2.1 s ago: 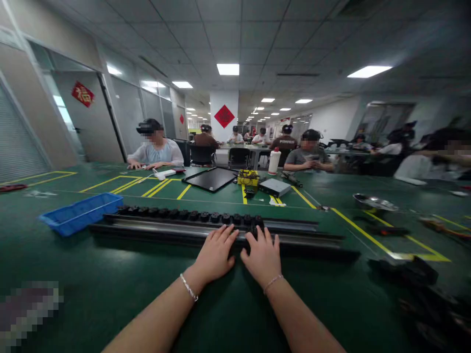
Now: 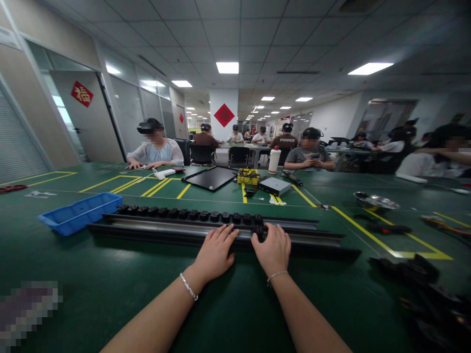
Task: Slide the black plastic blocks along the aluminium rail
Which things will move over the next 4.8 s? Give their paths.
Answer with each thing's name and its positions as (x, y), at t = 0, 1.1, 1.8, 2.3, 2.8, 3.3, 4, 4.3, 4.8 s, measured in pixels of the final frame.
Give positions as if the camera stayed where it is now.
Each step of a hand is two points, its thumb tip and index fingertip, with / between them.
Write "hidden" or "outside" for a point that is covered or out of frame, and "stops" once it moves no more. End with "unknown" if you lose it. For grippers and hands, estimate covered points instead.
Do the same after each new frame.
black plastic block: (261, 232) (264, 233) (267, 233) (271, 234) (274, 233) (274, 233) (283, 233) (283, 233) (287, 233)
right hand: (258, 235)/(266, 225) (262, 233)/(265, 228) (264, 233)/(269, 228) (268, 234)/(275, 224) (272, 234)/(277, 223) (273, 234)/(278, 222) (281, 235)/(287, 222) (280, 236)/(287, 222) (283, 236)/(293, 225)

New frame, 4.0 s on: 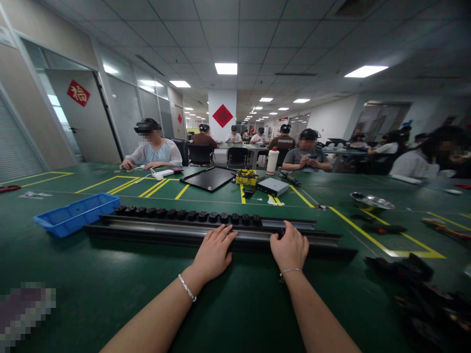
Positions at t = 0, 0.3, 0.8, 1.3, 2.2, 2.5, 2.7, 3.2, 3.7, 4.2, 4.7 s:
black plastic block: (281, 233) (281, 234) (285, 234) (287, 234) (296, 234) (298, 235) (299, 234) (303, 235) (307, 236) (309, 235) (312, 236)
right hand: (279, 236)/(286, 222) (279, 236)/(285, 222) (282, 236)/(291, 225) (284, 237)/(291, 229) (290, 237)/(301, 227) (294, 237)/(302, 228) (295, 237)/(302, 227) (296, 237)/(309, 228) (302, 236)/(312, 227) (305, 237)/(313, 229) (308, 237)/(313, 228)

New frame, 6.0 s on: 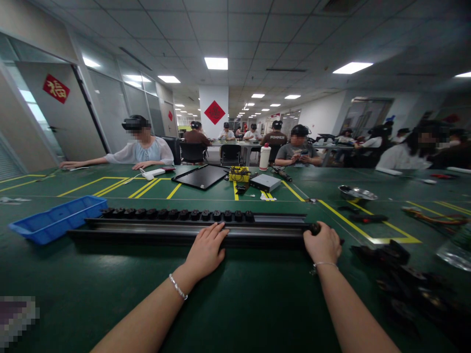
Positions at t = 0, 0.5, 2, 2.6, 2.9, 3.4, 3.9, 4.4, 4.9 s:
black plastic block: (315, 229) (316, 230) (338, 231) (340, 232) (343, 232) (358, 234) (379, 237) (394, 246) hidden
left hand: (221, 249)/(229, 232) (221, 249)/(229, 231) (221, 249)/(229, 231) (221, 249)/(229, 231) (221, 249)/(229, 231) (220, 249)/(229, 231) (221, 249)/(229, 232) (221, 249)/(229, 231) (219, 245)/(221, 236)
right hand: (310, 230)/(317, 223) (312, 231)/(317, 224) (330, 231)/(336, 227) (332, 231)/(340, 228) (335, 231)/(343, 228) (349, 232)/(359, 230) (370, 237)/(382, 232) (368, 247)/(376, 248) (293, 223)/(290, 223)

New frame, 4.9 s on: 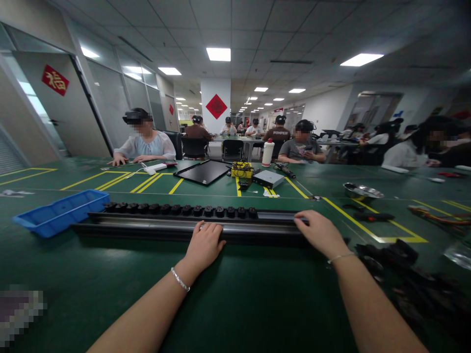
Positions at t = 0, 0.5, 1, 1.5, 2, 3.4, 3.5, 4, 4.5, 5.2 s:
long black aluminium rail: (210, 229) (206, 233) (203, 209) (224, 191) (219, 193) (212, 199) stops
aluminium rail with row of blocks: (207, 213) (207, 213) (207, 213) (207, 219) (212, 224) (215, 231) (213, 231) (195, 244) stops
black plastic block: (252, 213) (252, 213) (252, 213) (252, 213) (252, 213) (261, 224) (262, 223) (260, 234) stops
left hand: (223, 242)/(224, 233) (207, 241)/(208, 236) (206, 225)/(208, 207) (210, 233)/(213, 217) (213, 230)/(212, 223) (220, 233)/(217, 230) (220, 234)/(216, 232) (209, 249)/(207, 249) (205, 250)/(206, 243) (233, 279)/(242, 250)
right hand: (298, 221)/(295, 221) (258, 239)/(261, 239) (264, 221)/(269, 220) (262, 196)/(268, 197) (254, 199)/(258, 198) (265, 214)/(264, 214) (261, 222)/(262, 220) (259, 236)/(258, 232) (259, 236)/(259, 230) (260, 248)/(262, 228)

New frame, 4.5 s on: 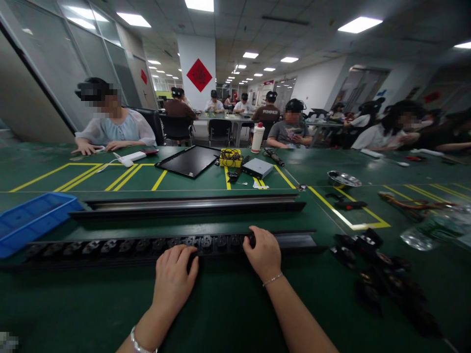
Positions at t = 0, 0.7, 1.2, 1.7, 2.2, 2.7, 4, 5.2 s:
left hand: (195, 258)/(195, 250) (224, 282)/(233, 255) (244, 273)/(249, 250) (248, 271)/(249, 248) (247, 267)/(248, 247) (246, 267)/(246, 248) (245, 264)/(246, 248) (243, 269)/(244, 247)
right hand: (249, 237)/(249, 230) (250, 250)/(252, 230) (249, 255)/(242, 241) (249, 256)/(244, 242) (249, 256)/(246, 242) (249, 257)/(243, 243) (249, 254)/(246, 242) (250, 244)/(253, 232)

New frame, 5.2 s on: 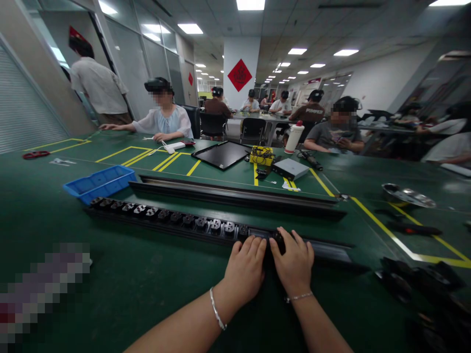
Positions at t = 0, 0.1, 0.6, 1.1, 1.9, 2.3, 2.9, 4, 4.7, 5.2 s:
black plastic block: (278, 239) (278, 240) (279, 239) (281, 239) (284, 240) (285, 240) (287, 240) (293, 241) (296, 241) (299, 244)
right hand: (274, 240)/(278, 230) (275, 240)/(277, 230) (276, 239)/(278, 230) (279, 240)/(281, 231) (281, 241)/(284, 231) (281, 241)/(284, 230) (284, 241)/(289, 230) (287, 241)/(296, 232) (291, 242)/(300, 233) (294, 242)/(303, 233)

